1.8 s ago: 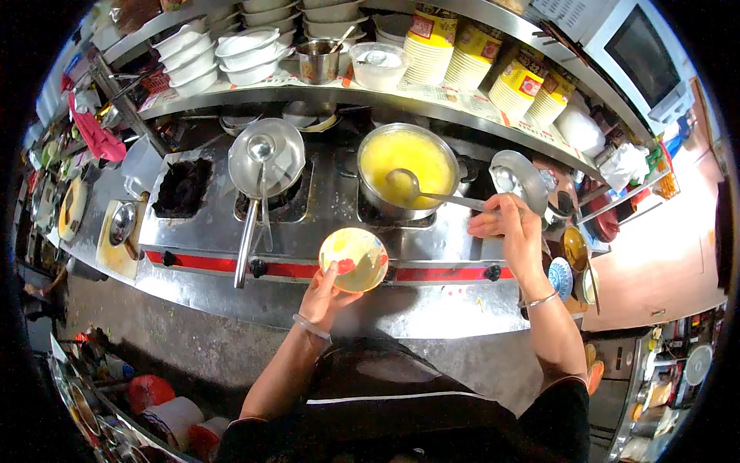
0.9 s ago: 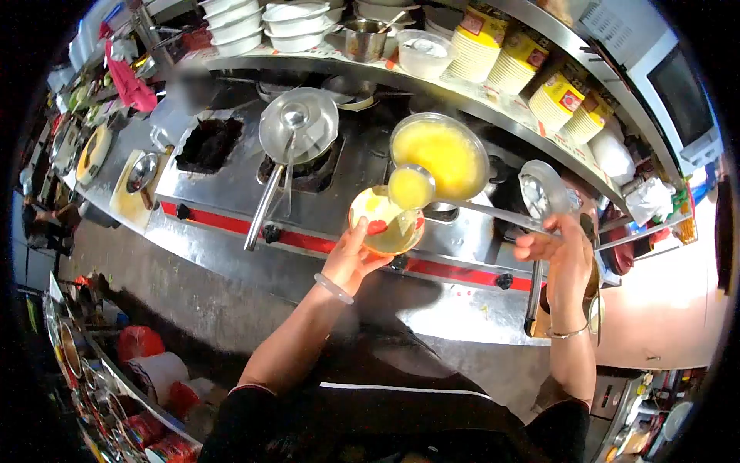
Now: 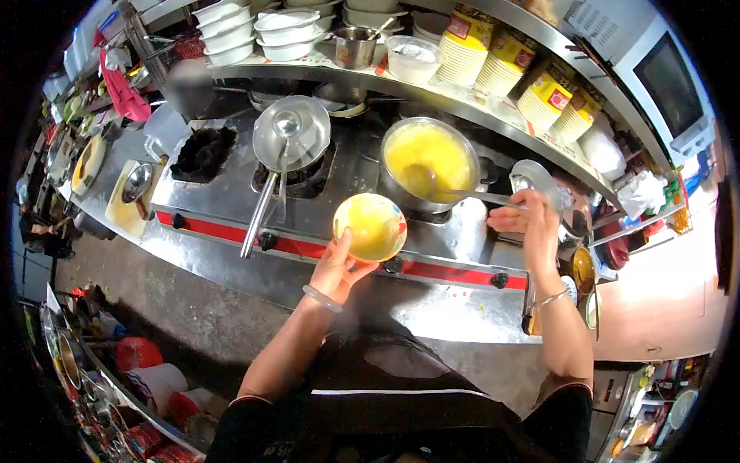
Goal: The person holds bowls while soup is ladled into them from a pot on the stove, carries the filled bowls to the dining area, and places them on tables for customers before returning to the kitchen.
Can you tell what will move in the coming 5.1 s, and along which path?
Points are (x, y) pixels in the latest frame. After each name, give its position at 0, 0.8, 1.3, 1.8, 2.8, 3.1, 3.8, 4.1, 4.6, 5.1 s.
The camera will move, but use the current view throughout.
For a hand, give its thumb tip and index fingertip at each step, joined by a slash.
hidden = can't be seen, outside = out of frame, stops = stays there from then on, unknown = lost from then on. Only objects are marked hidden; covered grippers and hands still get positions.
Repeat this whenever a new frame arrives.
long metal ladle: (453, 193) (451, 197) (459, 192) (472, 185) (453, 188) (461, 191) (451, 196) (461, 185) (460, 191) (456, 193)
small bowl with red floral pattern: (370, 228) (385, 220) (380, 220) (387, 227) (377, 225) (373, 228) (386, 220) (379, 219) (370, 223) (384, 220)
left hand: (346, 230)/(357, 228) (359, 220)/(370, 218) (353, 221)/(366, 219) (362, 228)/(373, 226) (348, 226)/(364, 222) (345, 229)/(358, 226) (359, 220)/(370, 217) (351, 222)/(363, 219) (343, 225)/(357, 222) (358, 220)/(369, 217)
right hand: (534, 191)/(513, 199) (561, 245)/(537, 247) (502, 253)/(502, 243) (563, 190)/(544, 196) (495, 239)/(492, 234) (539, 184)/(520, 192) (553, 247)/(536, 246) (506, 268)/(503, 259) (543, 187)/(524, 193) (573, 202)/(552, 210)

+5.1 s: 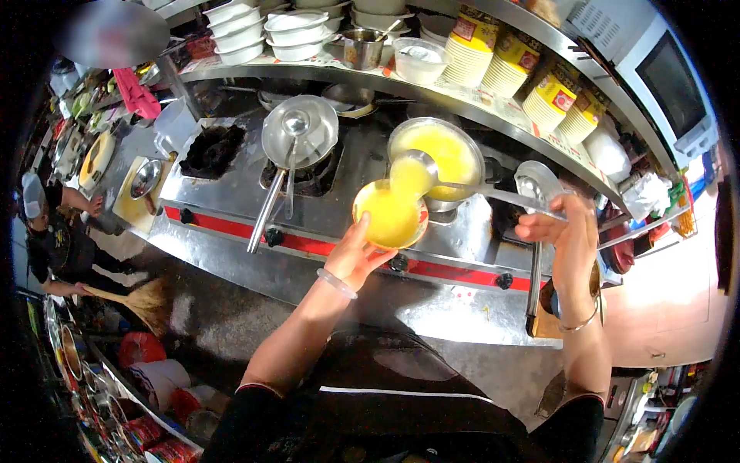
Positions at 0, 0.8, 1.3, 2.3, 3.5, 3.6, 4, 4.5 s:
long metal ladle: (460, 188) (465, 187) (469, 185) (599, 306) (612, 352) (612, 352) (622, 328) (555, 216)
small bowl with red floral pattern: (390, 215) (384, 216) (390, 217) (455, 302) (520, 315) stops
blue and white patterned bowl: (570, 298) (570, 298) (570, 298) (570, 298) (570, 298) (570, 298) (572, 311) (435, 315)
left hand: (364, 215)/(375, 213) (358, 216)/(372, 215) (365, 216)/(376, 216) (438, 300)/(442, 300) (519, 334)/(510, 337) (548, 342)/(540, 345) (560, 320)/(560, 314) (418, 334)/(414, 319)
right hand: (575, 197)/(555, 205) (515, 228)/(509, 226) (570, 193)/(552, 202) (619, 393)/(611, 383) (626, 401)/(621, 396) (624, 401)/(621, 396) (638, 380)/(633, 377) (611, 261)/(590, 255)

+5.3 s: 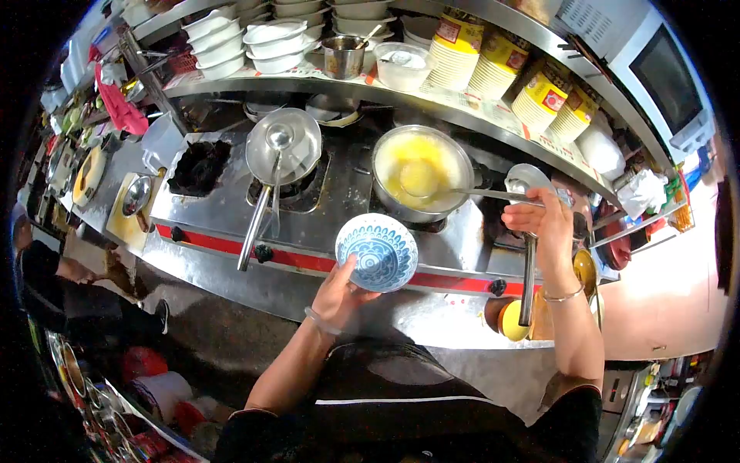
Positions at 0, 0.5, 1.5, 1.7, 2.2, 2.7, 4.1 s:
long metal ladle: (460, 191) (452, 223) (462, 204) (456, 220) (462, 201) (465, 200) (465, 217)
blue and white patterned bowl: (377, 252) (385, 246) (386, 245) (388, 246) (387, 246) (392, 249) (394, 250)
right hand: (547, 188)/(527, 195) (543, 249)/(526, 249) (561, 202)/(542, 210) (561, 233)/(539, 239) (504, 251)/(502, 241) (561, 198)/(541, 206) (570, 219)/(549, 227)

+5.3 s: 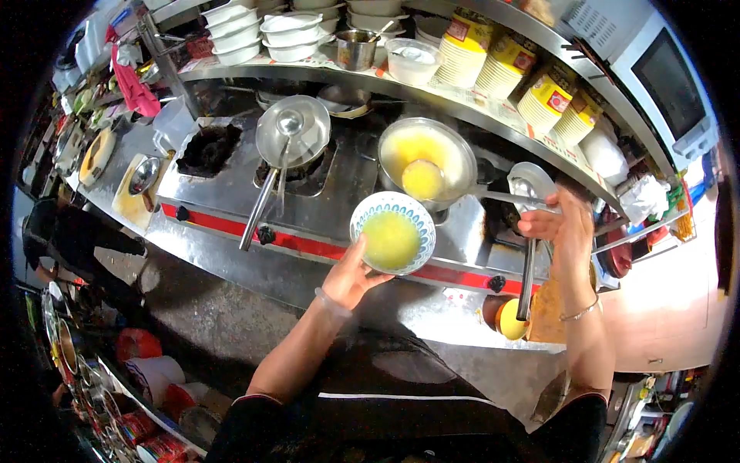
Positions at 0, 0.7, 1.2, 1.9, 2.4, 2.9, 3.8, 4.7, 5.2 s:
long metal ladle: (469, 192) (455, 190) (463, 182) (466, 191) (462, 187) (455, 207) (462, 183) (452, 190) (459, 186)
right hand: (567, 194)/(547, 200) (500, 232)/(499, 225) (563, 180)/(543, 186) (503, 253)/(503, 242) (547, 182)/(528, 188) (552, 246)/(531, 247) (557, 180)/(537, 186) (513, 210)/(504, 212) (563, 182)/(541, 191)

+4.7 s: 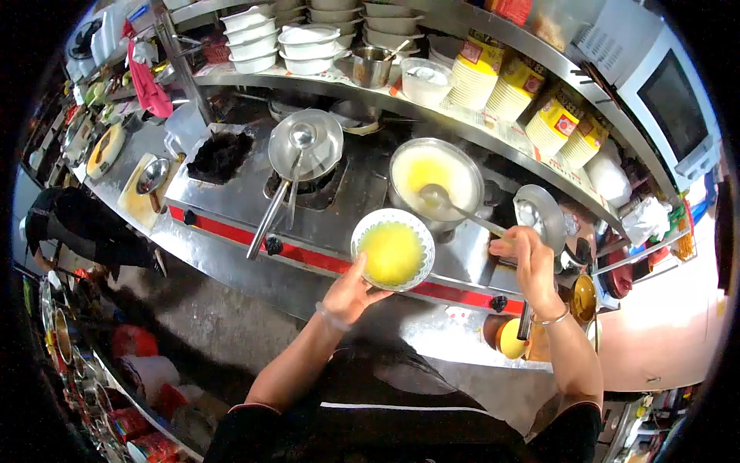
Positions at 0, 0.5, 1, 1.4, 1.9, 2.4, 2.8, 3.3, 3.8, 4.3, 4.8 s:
long metal ladle: (461, 212) (468, 208) (459, 230) (455, 202) (497, 226) hidden hidden hidden hidden (461, 208) (471, 193)
blue and white patterned bowl: (392, 250) (397, 250) (395, 250) (392, 265) (453, 315) (551, 363) (568, 339) (561, 329) stops
large amber bowl: (584, 296) (584, 296) (584, 296) (584, 296) (584, 296) (584, 296) (584, 296) (586, 290) (601, 295) (381, 295) (371, 273)
left hand: (362, 252)/(380, 250) (366, 253)/(385, 252) (364, 254)/(382, 252) (361, 267)/(379, 266) (431, 313)/(442, 316) (537, 371)/(536, 368) (559, 350)/(556, 344) (554, 342)/(550, 335) (599, 328)/(586, 308) (363, 337)/(366, 306) (345, 290)/(358, 282)
right hand: (519, 233)/(510, 235) (568, 207)/(547, 216) (492, 318)/(495, 298) (466, 261)/(464, 248) (500, 333)/(514, 312) (584, 361)/(578, 357) (587, 320)/(580, 317) (585, 305)/(582, 302) (622, 319)/(612, 310) (449, 250)/(453, 221) (502, 199)/(501, 200)

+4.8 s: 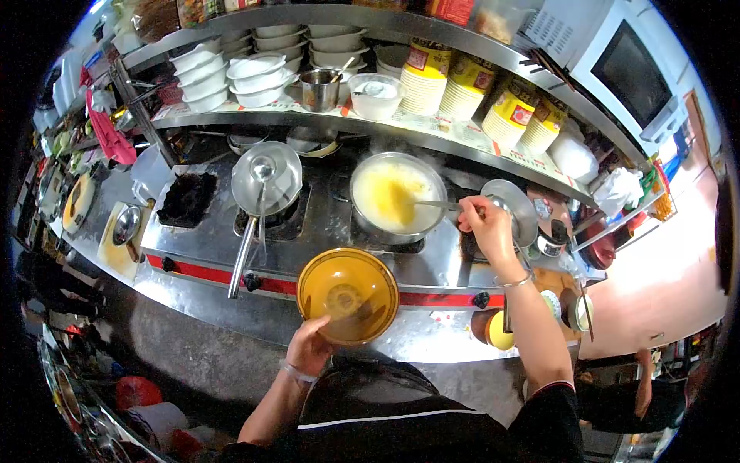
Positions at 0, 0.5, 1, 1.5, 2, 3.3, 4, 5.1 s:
long metal ladle: (431, 204) (436, 206) (436, 217) (452, 213) (423, 268) (424, 247) (437, 223) (431, 224)
large amber bowl: (347, 296) (361, 294) (372, 289) (375, 285) (366, 281) stops
left hand: (324, 318)/(336, 307) (337, 311)/(350, 302) (347, 305)/(363, 294) (351, 297)/(373, 289) (338, 294)/(360, 285) stops
right hand: (463, 204)/(463, 205) (477, 197)/(462, 201) (484, 214)/(471, 216) (524, 200)/(507, 205) (499, 284)/(481, 284) (501, 285)/(489, 277) (514, 208)/(498, 212) (506, 207)/(490, 211)

